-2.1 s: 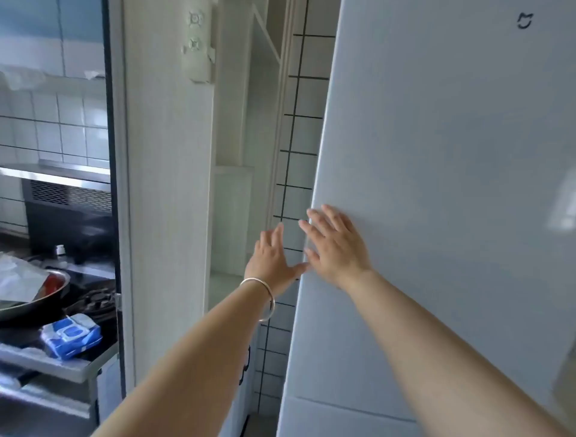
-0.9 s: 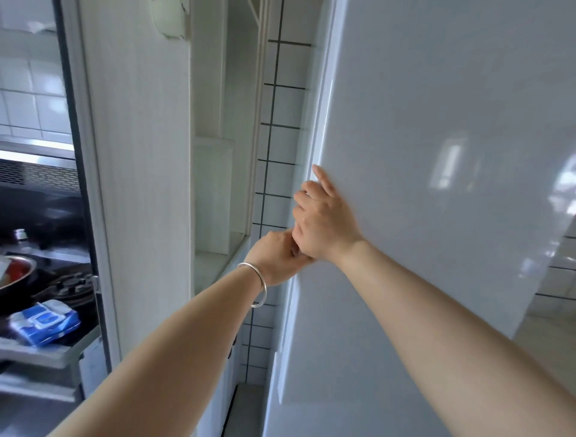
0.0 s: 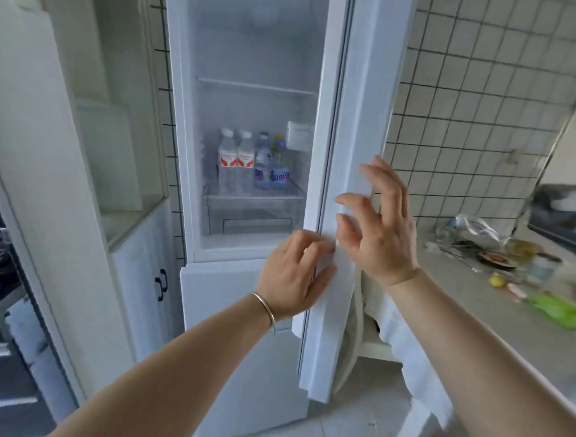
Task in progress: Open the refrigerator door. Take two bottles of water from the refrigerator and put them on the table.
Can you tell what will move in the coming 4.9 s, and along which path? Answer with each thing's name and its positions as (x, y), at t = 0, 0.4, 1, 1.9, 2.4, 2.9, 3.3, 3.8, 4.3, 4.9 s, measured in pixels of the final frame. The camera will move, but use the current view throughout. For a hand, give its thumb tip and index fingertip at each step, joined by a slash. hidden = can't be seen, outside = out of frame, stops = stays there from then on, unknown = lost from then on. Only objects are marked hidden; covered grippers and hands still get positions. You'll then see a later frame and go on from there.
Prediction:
white refrigerator door: (356, 153) (417, 179) (431, 191) (427, 184) (425, 182) (387, 235) stops
red-label Wahaha water bottle: (228, 162) (228, 162) (228, 162) (228, 162) (228, 162) (228, 162) (228, 162) (228, 162) (229, 159) (231, 149)
left hand: (331, 257)/(330, 243) (416, 284)/(428, 262) (455, 286)/(474, 265) (474, 276)/(491, 249) (476, 275)/(495, 247) (441, 263)/(447, 254) (307, 238)/(309, 235) (235, 196)/(234, 185) (237, 166)/(221, 161) (240, 155)/(237, 147)
right hand: (345, 202)/(342, 193) (496, 226)/(504, 203) (549, 208)/outside (550, 206)/outside (551, 205)/outside (482, 211)/(489, 196) (332, 213)/(331, 206) (259, 193)/(261, 185) (241, 169)/(248, 166) (238, 160)/(246, 153)

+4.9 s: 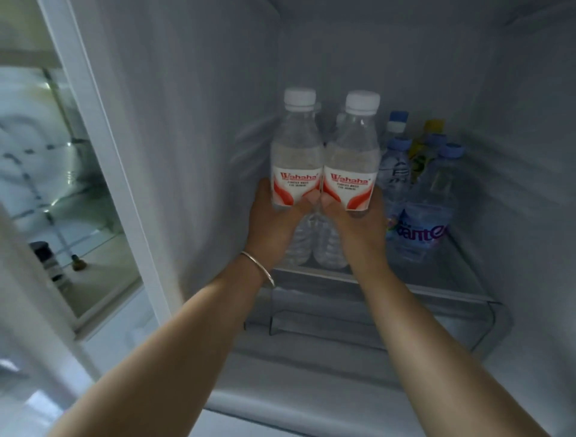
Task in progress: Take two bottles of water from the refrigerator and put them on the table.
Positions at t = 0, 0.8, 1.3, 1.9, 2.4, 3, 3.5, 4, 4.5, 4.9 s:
red-label Wahaha water bottle: (296, 180) hidden hidden hidden hidden hidden hidden hidden outside outside
red-label Wahaha water bottle: (349, 183) hidden hidden hidden hidden hidden hidden hidden outside outside
left hand: (322, 191)/(318, 170) outside unknown
right hand: (317, 198)/(344, 178) outside unknown

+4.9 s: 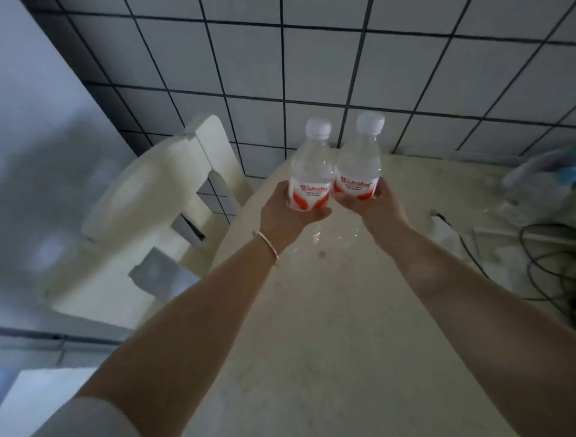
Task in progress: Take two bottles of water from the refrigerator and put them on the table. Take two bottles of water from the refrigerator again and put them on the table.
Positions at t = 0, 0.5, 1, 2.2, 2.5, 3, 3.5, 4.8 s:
red-label Wahaha water bottle: (311, 187) (303, 170) (306, 174) (306, 174) (306, 174) (306, 174) (306, 174) hidden
left hand: (332, 209)/(303, 188) (321, 190)/(297, 166) (308, 210)/(268, 188) unknown
right hand: (328, 194)/(349, 181) (333, 191)/(351, 175) (354, 212)/(379, 198) unknown

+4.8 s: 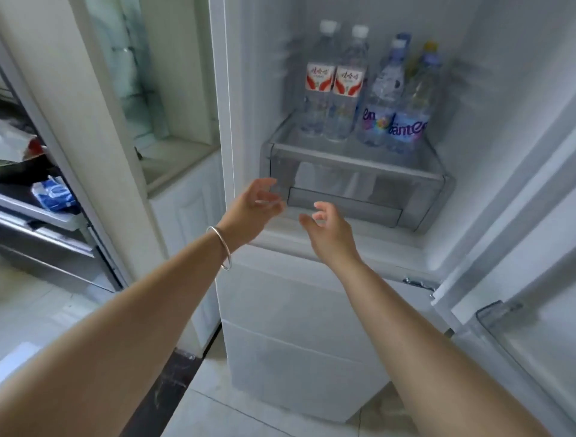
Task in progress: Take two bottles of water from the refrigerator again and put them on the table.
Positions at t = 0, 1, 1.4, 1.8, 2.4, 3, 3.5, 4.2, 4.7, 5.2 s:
red-label Wahaha water bottle: (319, 79) (319, 79) (318, 80) (318, 73) (307, 155) outside outside hidden hidden outside
red-label Wahaha water bottle: (347, 85) (347, 85) (348, 85) (351, 83) (360, 165) outside outside hidden hidden outside
left hand: (283, 203)/(277, 184) (325, 87)/(305, 87) (330, 78)/(322, 83) (335, 66)/(315, 76) (332, 169)/(319, 159) outside outside unknown
right hand: (302, 213)/(313, 202) (333, 95)/(362, 84) (327, 82)/(345, 89) (325, 89)/(346, 84) (328, 163)/(352, 164) outside outside unknown

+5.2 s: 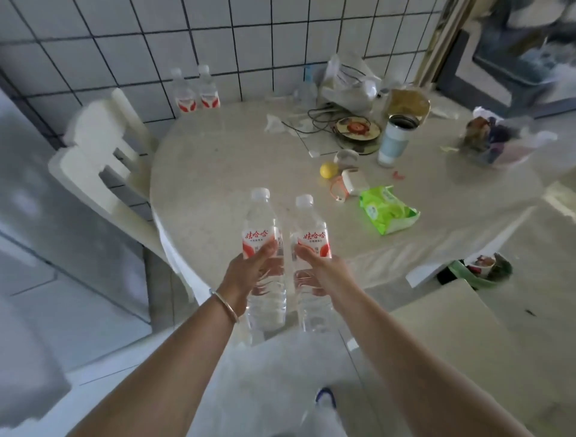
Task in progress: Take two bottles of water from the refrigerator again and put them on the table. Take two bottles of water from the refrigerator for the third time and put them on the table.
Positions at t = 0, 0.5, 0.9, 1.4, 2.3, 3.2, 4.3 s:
red-label Wahaha water bottle: (263, 256) (272, 145) (251, 103) (237, 90) (238, 92) (238, 92) hidden
red-label Wahaha water bottle: (311, 259) (305, 144) (277, 97) (259, 82) (258, 90) (258, 90) hidden
left hand: (276, 240)/(280, 251) (280, 129)/(279, 157) (265, 109)/(258, 111) (251, 97)/(235, 99) (245, 113)/(224, 111) (267, 291)/(232, 290) outside
right hand: (292, 246)/(297, 255) (291, 141)/(298, 155) (265, 100)/(270, 110) (248, 90)/(257, 94) (260, 112)/(274, 108) (269, 277)/(269, 256) outside

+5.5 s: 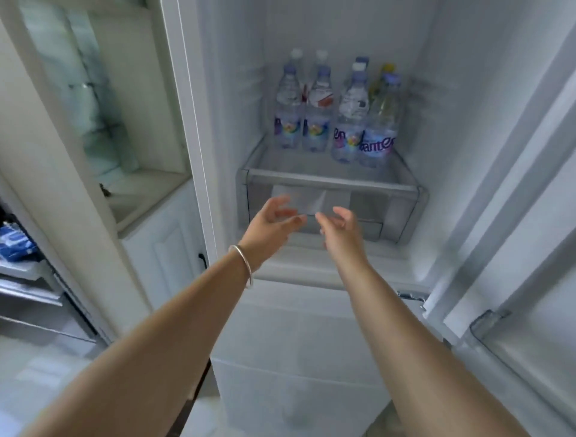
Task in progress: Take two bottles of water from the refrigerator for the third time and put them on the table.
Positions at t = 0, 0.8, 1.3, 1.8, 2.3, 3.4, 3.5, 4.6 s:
blue-capped Ganten water bottle: (350, 122) (351, 112) (348, 99) (297, 138) (214, 379) hidden hidden hidden
blue-capped Ganten water bottle: (381, 124) (381, 114) (381, 96) (338, 138) (291, 381) hidden hidden hidden
left hand: (304, 215)/(294, 197) (362, 129)/(346, 119) (365, 109)/(350, 107) (320, 141)/(311, 145) (267, 348)/(262, 342) unknown
right hand: (317, 212)/(331, 208) (366, 128)/(388, 126) (361, 119)/(388, 107) (325, 147)/(337, 145) (289, 340)/(309, 329) unknown

